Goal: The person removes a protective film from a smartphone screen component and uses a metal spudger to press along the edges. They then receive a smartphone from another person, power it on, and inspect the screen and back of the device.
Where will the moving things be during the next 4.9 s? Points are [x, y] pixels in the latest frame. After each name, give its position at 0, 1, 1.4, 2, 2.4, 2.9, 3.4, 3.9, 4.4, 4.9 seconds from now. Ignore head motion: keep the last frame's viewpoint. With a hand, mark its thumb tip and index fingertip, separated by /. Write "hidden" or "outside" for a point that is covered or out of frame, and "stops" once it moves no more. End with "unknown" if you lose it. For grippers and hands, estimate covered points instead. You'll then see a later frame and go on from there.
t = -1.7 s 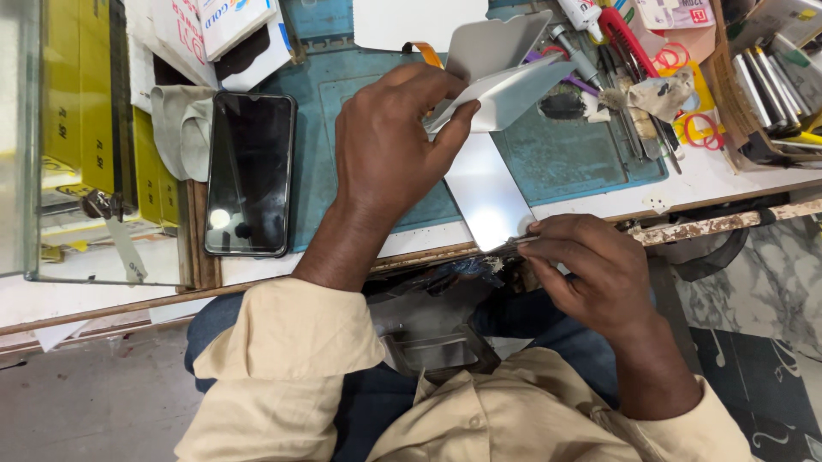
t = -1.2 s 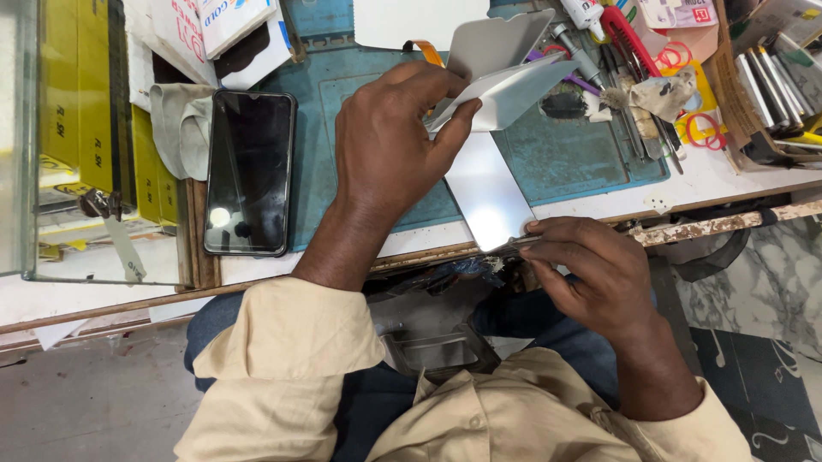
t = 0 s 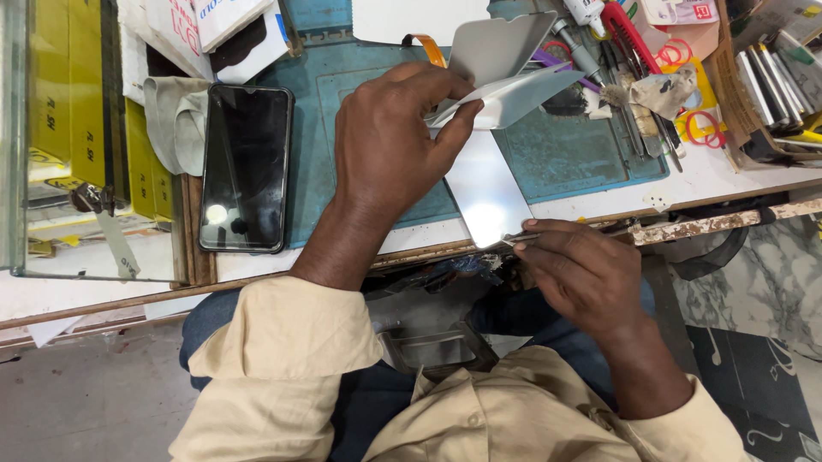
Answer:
translucent grey film sheets: [506, 74] [507, 76] [508, 82] [510, 87] [512, 126] [504, 161] [505, 167] [508, 169] [505, 168] [490, 167]
left hand: [476, 105]/[460, 92] [477, 108]/[465, 94] [477, 112]/[468, 100] [480, 118]/[471, 109] [480, 155]/[479, 134] [469, 183]/[473, 155] [464, 186]/[472, 156] [470, 186]/[479, 160] [468, 187]/[475, 159] [452, 181]/[454, 154]
right hand: [526, 254]/[524, 251] [525, 247]/[523, 244] [524, 248]/[522, 241] [526, 249]/[516, 240] [518, 249]/[510, 238] [515, 249]/[507, 238] [509, 244]/[509, 236] [518, 244]/[521, 234] [515, 243]/[518, 232] [532, 226]/[537, 212]

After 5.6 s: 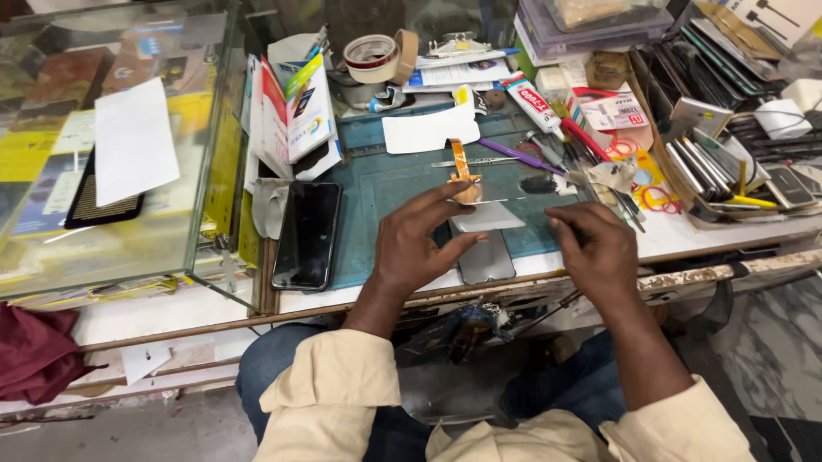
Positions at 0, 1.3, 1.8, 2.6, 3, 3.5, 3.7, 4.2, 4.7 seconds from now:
phone screen panel with orange flex cable: [479, 239] [509, 212] [500, 191] [507, 156] [754, 6] hidden hidden hidden hidden
left hand: [483, 241]/[466, 211] [481, 195]/[458, 146] [492, 225]/[480, 195] [499, 220]/[474, 163] [493, 225]/[492, 183] [470, 234]/[464, 196] [303, 185]/[281, 153] [94, 60]/[40, 27] [124, 63]/[91, 50]
right hand: [554, 220]/[551, 210] [549, 227]/[549, 220] [527, 156]/[527, 137] [543, 196]/[552, 169] [785, 52]/[787, 34] unknown

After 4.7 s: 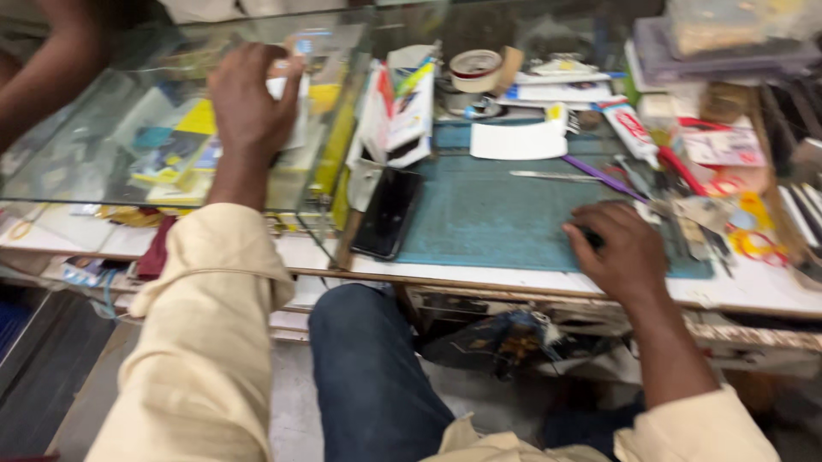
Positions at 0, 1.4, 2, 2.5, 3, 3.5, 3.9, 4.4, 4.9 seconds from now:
blue smartphone with round camera: hidden hidden [146, 18] [210, 64] [212, 39] [578, 309] [586, 323] [592, 329] [614, 333]
left hand: [296, 65]/[281, 57] [277, 83]/[269, 64] [274, 77]/[260, 59] [177, 38]/[213, 45] [233, 83]/[264, 52] [532, 317]/[572, 331] [541, 325]/[578, 345] [546, 330]/[579, 344] [539, 324]/[614, 355]
right hand: [568, 228]/[577, 223] [573, 216]/[582, 213] [575, 218]/[584, 214] [572, 213]/[581, 211] [575, 212]/[582, 210] [667, 318]/[579, 259] [620, 340]/[590, 273] [613, 351]/[598, 282] [662, 354]/[613, 285]

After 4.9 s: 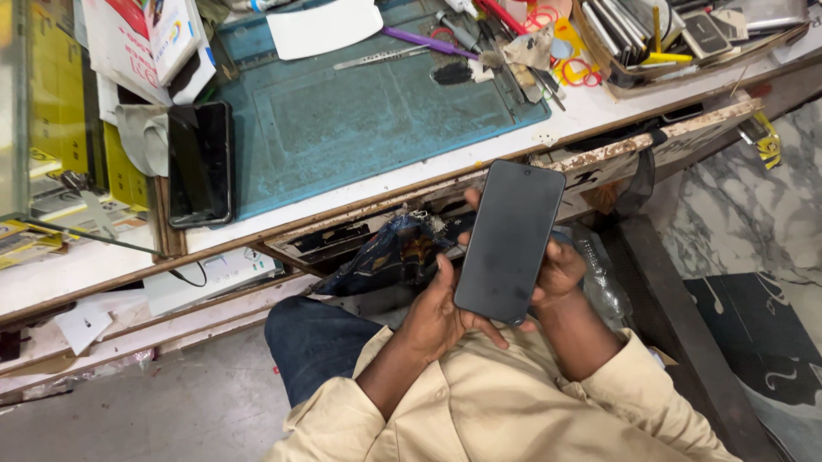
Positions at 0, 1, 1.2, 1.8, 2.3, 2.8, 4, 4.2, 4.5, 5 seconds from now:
blue smartphone with round camera: [510, 241] [517, 236] [517, 240] [529, 235] [543, 226] [540, 229] [532, 228] [529, 230] [533, 234] [461, 244]
left hand: [437, 255]/[513, 254] [456, 255]/[516, 256] [448, 252]/[514, 255] [461, 255]/[518, 270] [515, 299]/[521, 276] [507, 288]/[517, 285] [518, 296]/[517, 279] [519, 294]/[516, 277] [500, 269]/[501, 269] [407, 265]/[487, 245]
right hand: [555, 243]/[494, 185] [561, 241]/[481, 199] [562, 241]/[481, 198] [574, 242]/[520, 180] [590, 235]/[533, 179] [585, 238]/[529, 177] [577, 235]/[521, 183] [571, 236]/[517, 184] [573, 244]/[519, 183] [471, 295]/[491, 185]

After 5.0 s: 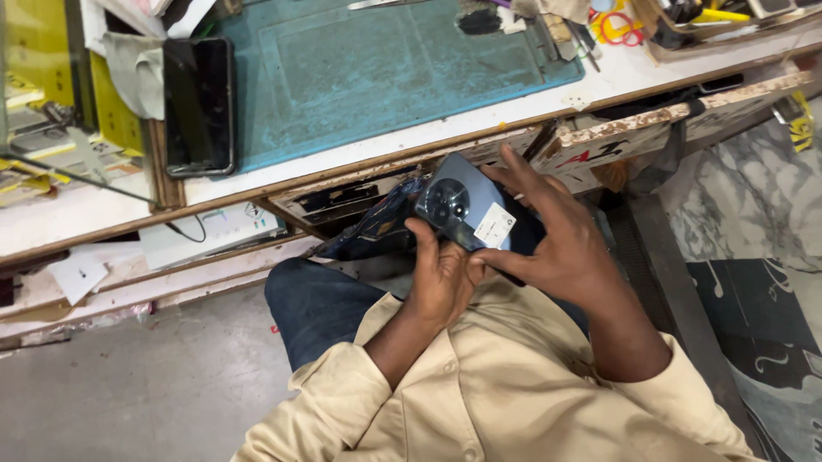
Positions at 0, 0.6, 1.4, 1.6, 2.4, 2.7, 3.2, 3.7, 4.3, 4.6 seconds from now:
blue smartphone with round camera: [467, 209] [484, 236] [476, 246] [478, 248] [482, 254] [481, 255] [481, 255] [477, 254] [473, 256] [471, 257]
left hand: [406, 230]/[491, 212] [411, 216]/[488, 195] [402, 217]/[498, 200] [405, 218]/[500, 202] [411, 217]/[509, 216] [411, 219]/[508, 218] [411, 217]/[509, 222] [410, 217]/[506, 221] [405, 218]/[501, 221] [401, 220]/[500, 225]
right hand: [475, 264]/[506, 145] [517, 223]/[507, 183] [506, 221]/[498, 185] [507, 222]/[499, 187] [510, 214]/[503, 180] [509, 215]/[502, 179] [508, 219]/[502, 182] [506, 220]/[500, 182] [501, 220]/[494, 183] [505, 204]/[497, 173]

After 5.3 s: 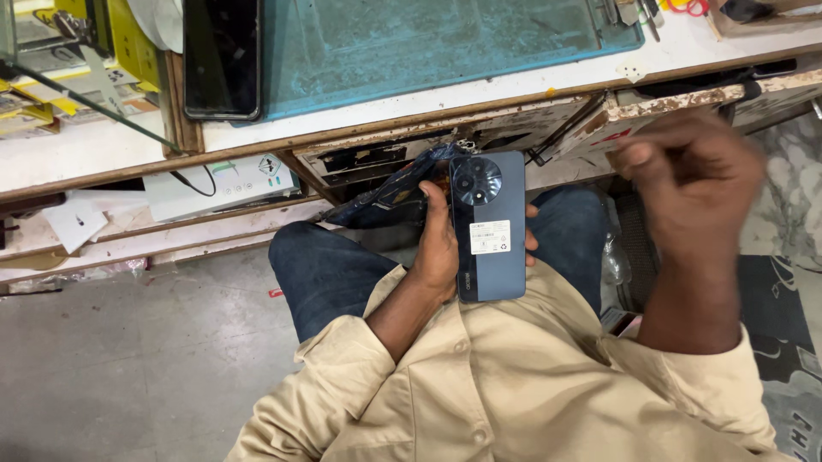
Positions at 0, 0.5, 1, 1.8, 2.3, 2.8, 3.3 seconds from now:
right hand: [632, 145]/[633, 155] [544, 184]/[544, 169] [546, 194]/[541, 180] [554, 187]/[565, 189] [553, 189]/[564, 189] [551, 198]/[570, 189] [553, 199]/[570, 187]

